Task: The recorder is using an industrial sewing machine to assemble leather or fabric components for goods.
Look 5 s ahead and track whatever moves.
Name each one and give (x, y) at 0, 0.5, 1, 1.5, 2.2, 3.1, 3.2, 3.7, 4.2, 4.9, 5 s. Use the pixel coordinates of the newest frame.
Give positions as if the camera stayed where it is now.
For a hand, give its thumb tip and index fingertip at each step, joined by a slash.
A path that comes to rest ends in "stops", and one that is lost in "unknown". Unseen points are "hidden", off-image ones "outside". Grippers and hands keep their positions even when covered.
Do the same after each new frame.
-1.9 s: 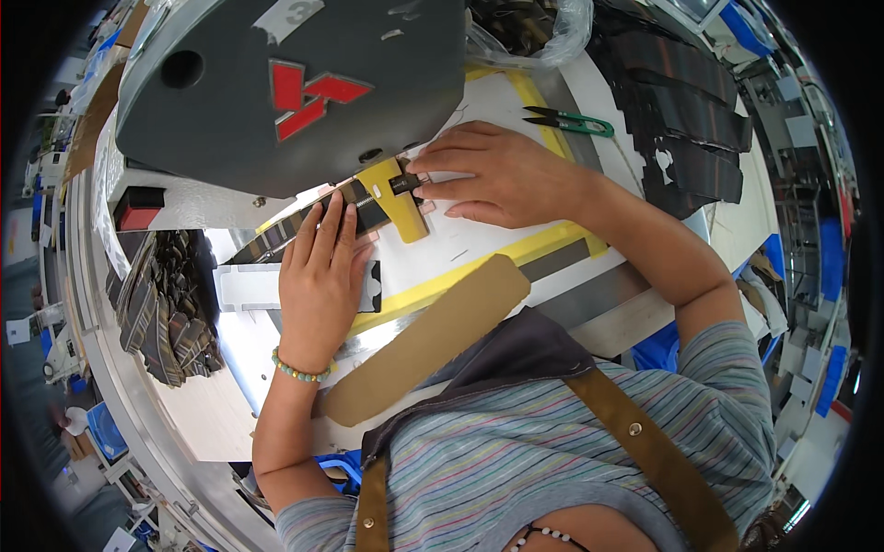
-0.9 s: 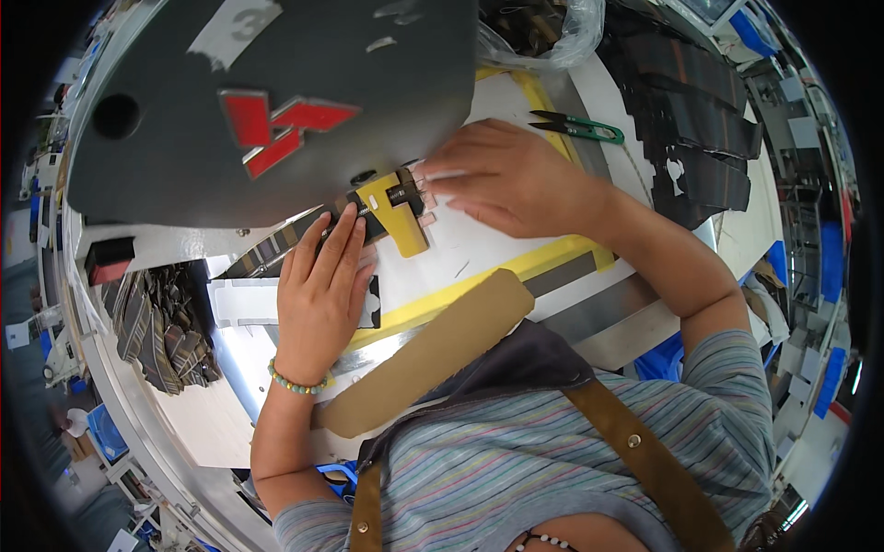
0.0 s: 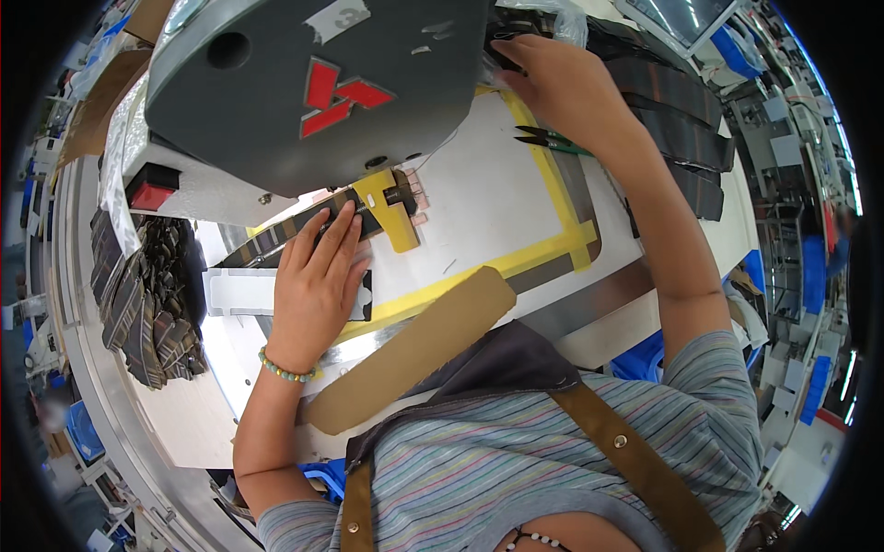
small striped fabric loop: hidden (514, 75) (524, 93) (401, 235) (400, 236) (396, 193) (396, 194) (394, 195) (397, 194) (398, 175) (398, 175)
left hand: (356, 263)/(355, 219) (356, 261)/(355, 216) (370, 271)/(368, 224) (396, 230)/(413, 222) (387, 260)/(388, 226) (396, 256)/(392, 197) (394, 255)/(396, 197) (392, 258)/(392, 203) (395, 256)/(391, 200) (398, 223)/(387, 173) (397, 222)/(390, 171)
right hand: (506, 71)/(500, 45) (520, 87)/(512, 76) (529, 102)/(519, 98) (421, 239)/(409, 238) (440, 247)/(421, 237) (434, 201)/(415, 190) (438, 199)/(420, 189) (432, 216)/(413, 196) (435, 216)/(414, 197) (435, 175)/(424, 135) (436, 172)/(425, 135)

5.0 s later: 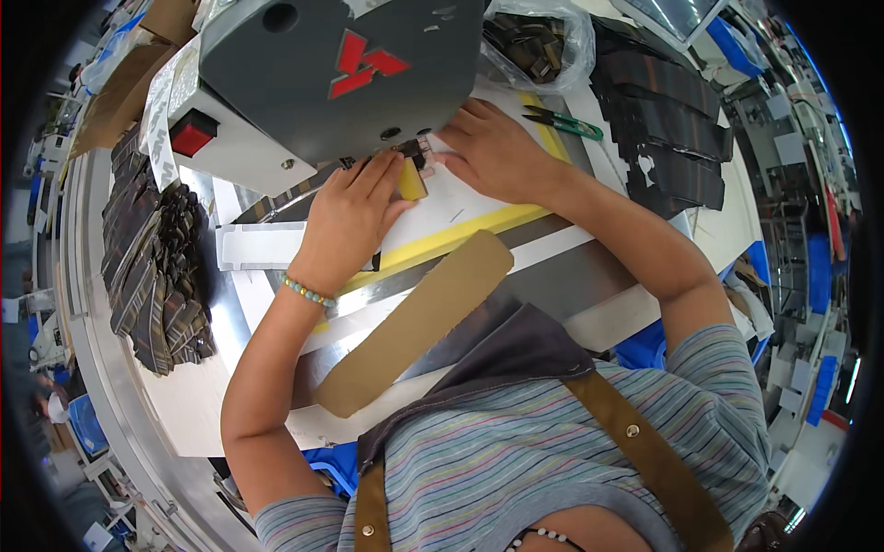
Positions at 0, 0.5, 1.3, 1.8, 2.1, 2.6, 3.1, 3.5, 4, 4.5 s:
dark striped strap with tan and white backing: (282, 210) (278, 210) (312, 212) (310, 218) (313, 222) (354, 189) (342, 188) (342, 187) (338, 190) (346, 185)
left hand: (405, 207)/(399, 158) (404, 205)/(393, 157) (303, 270)/(285, 250) (322, 269)/(293, 259) (436, 286)/(417, 285) (401, 252)/(405, 212) (419, 224)/(422, 186) stops
right hand: (442, 159)/(432, 124) (443, 161)/(433, 123) outside (453, 289)/(430, 276) (421, 251)/(390, 241) (447, 154)/(453, 149) (434, 143)/(437, 141) (435, 144)/(435, 140) (447, 121)/(443, 114) (472, 181)/(436, 184)

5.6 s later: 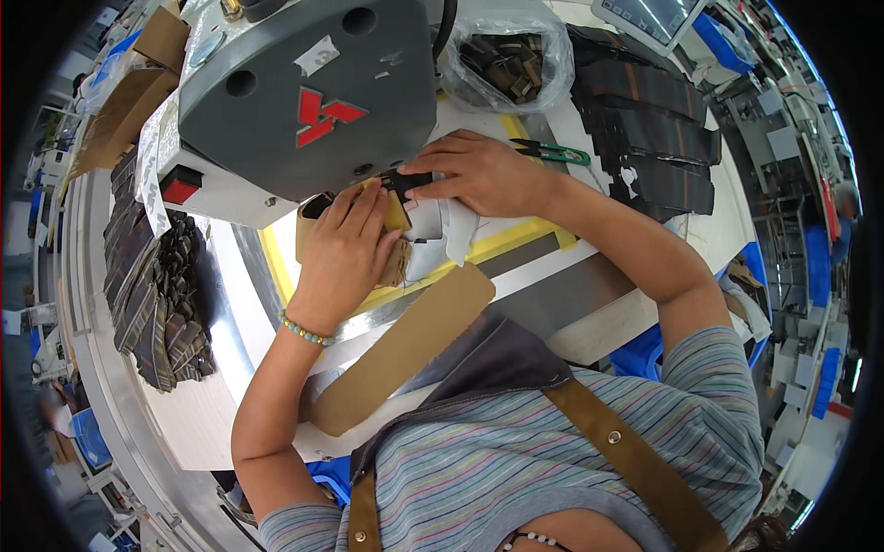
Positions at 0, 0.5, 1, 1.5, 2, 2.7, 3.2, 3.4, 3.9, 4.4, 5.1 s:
dark striped strap with tan and white backing: (320, 208) (379, 233) (374, 233) (385, 260) (386, 252) (393, 251) (400, 259) (402, 261) (401, 261) (390, 260) (393, 269)
small striped fabric loop: (386, 196) (386, 196) (386, 196) (386, 196) (386, 196) (397, 193) (405, 186) (407, 185) (401, 189) (395, 193) (392, 191)
left hand: (389, 234)/(382, 191) (371, 212)/(364, 178) (364, 212)/(357, 176) (382, 234)/(369, 198) (370, 195)/(364, 199) (386, 187)/(376, 194) (399, 230)/(399, 201) (398, 229)/(400, 198) (405, 217)/(399, 175) (377, 230)/(365, 189) (386, 243)/(380, 191)
right hand: (445, 195)/(415, 201) (432, 173)/(406, 170) (603, 455)/(576, 485) (595, 506)/(579, 531) (444, 181)/(437, 161) (448, 206)/(417, 207) (443, 208)/(419, 208) (445, 200)/(423, 195) stops

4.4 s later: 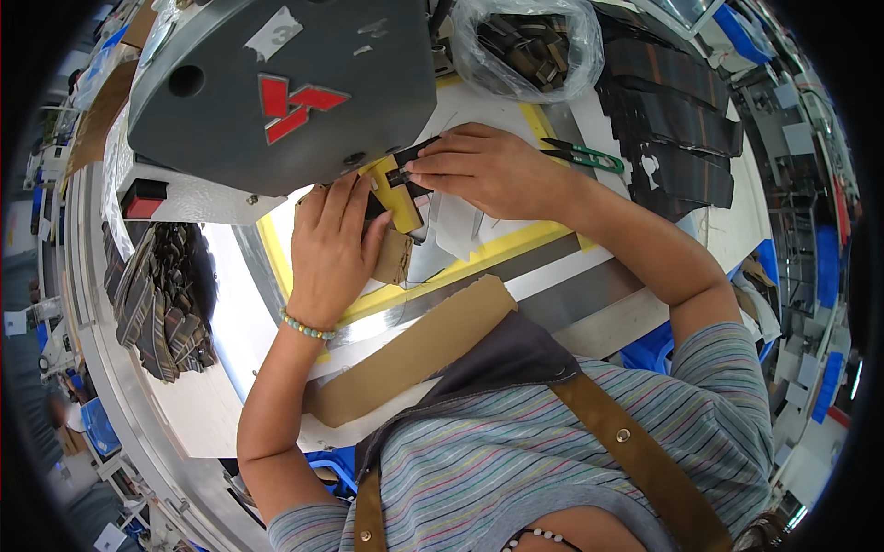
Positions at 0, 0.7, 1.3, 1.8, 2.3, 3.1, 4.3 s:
dark striped strap with tan and white backing: (392, 248) (395, 258) (397, 237) (394, 217) (391, 225) (390, 235) (359, 224)
left hand: (378, 216)/(364, 172) (387, 230)/(380, 175) (393, 214)/(371, 162) (377, 197)/(356, 161) (374, 210)/(365, 160) (380, 220)/(367, 166) (445, 378)/(475, 352)
right hand: (449, 191)/(422, 180) (449, 188)/(420, 179) (441, 166)/(413, 161) (443, 141)/(432, 137) (436, 187)/(403, 175) (444, 173)/(410, 155) (439, 172)/(406, 149)

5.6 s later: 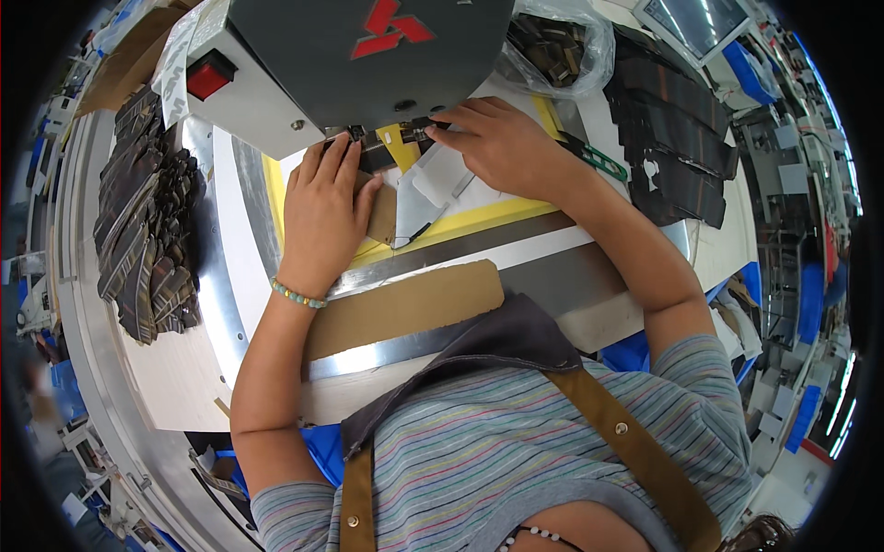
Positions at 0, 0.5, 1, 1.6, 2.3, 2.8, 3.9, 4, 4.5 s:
dark striped strap with tan and white backing: (385, 207) (385, 196) (388, 196) (387, 193) (389, 194) (388, 193) (375, 244) (373, 243) (408, 307)
green thread snips: (594, 157) (594, 157) (594, 157) (594, 157) (594, 157) (594, 157) (594, 157) (594, 157) (552, 162)
left hand: (375, 181)/(353, 144) (394, 208)/(352, 139) (414, 216)/(347, 144) (403, 213)/(350, 138) (399, 211)/(353, 141) (399, 209)/(353, 143) (363, 185)/(353, 167) (363, 187)/(356, 172) (381, 285)/(379, 268)
right hand: (466, 151)/(438, 133) (468, 148)/(436, 129) (468, 148)/(437, 127) (468, 147)/(435, 128) (468, 150)/(437, 132) (467, 152)/(436, 134) (448, 157)/(443, 144) (447, 158)/(443, 148) (559, 181)/(549, 158)

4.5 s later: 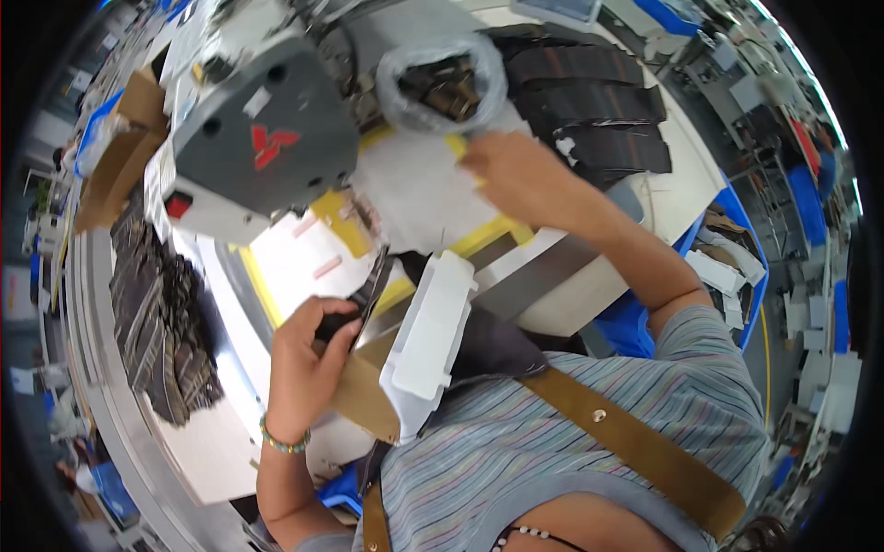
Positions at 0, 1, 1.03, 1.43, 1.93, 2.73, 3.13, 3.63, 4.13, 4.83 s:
dark striped strap with tan and white backing: (380, 338) (369, 324) (369, 322) (374, 304) (694, 168) hidden hidden hidden hidden hidden
small striped fabric loop: hidden (375, 258) (376, 257) (406, 263) hidden hidden hidden hidden hidden hidden
green thread snips: (476, 182) (398, 222) (398, 221) (431, 179) (482, 167) stops
stack of tan strips: (389, 350) (389, 350) (389, 350) (389, 350) (389, 350) (370, 296) (376, 308) (376, 321) (401, 303) (366, 330)
single tan strip: hidden hidden hidden hidden hidden hidden hidden (383, 304) (354, 310) (301, 267)
left hand: (352, 325)/(348, 312) (330, 318)/(328, 303) (326, 317)/(325, 302) (333, 313)/(333, 297) (407, 333)/(390, 272) (379, 301)/(364, 273) (366, 290)/(365, 283) (371, 295)/(369, 291) (326, 301)/(329, 300) (317, 231)/(316, 228)
right hand: (490, 193)/(476, 176) (397, 233)/(390, 221) (397, 235)/(390, 220) (426, 192)/(433, 169) (747, 161)/(740, 136) (404, 284)/(375, 249) (416, 278)/(408, 261) (411, 276)/(404, 269) (407, 284)/(393, 270) (398, 204)/(383, 186)

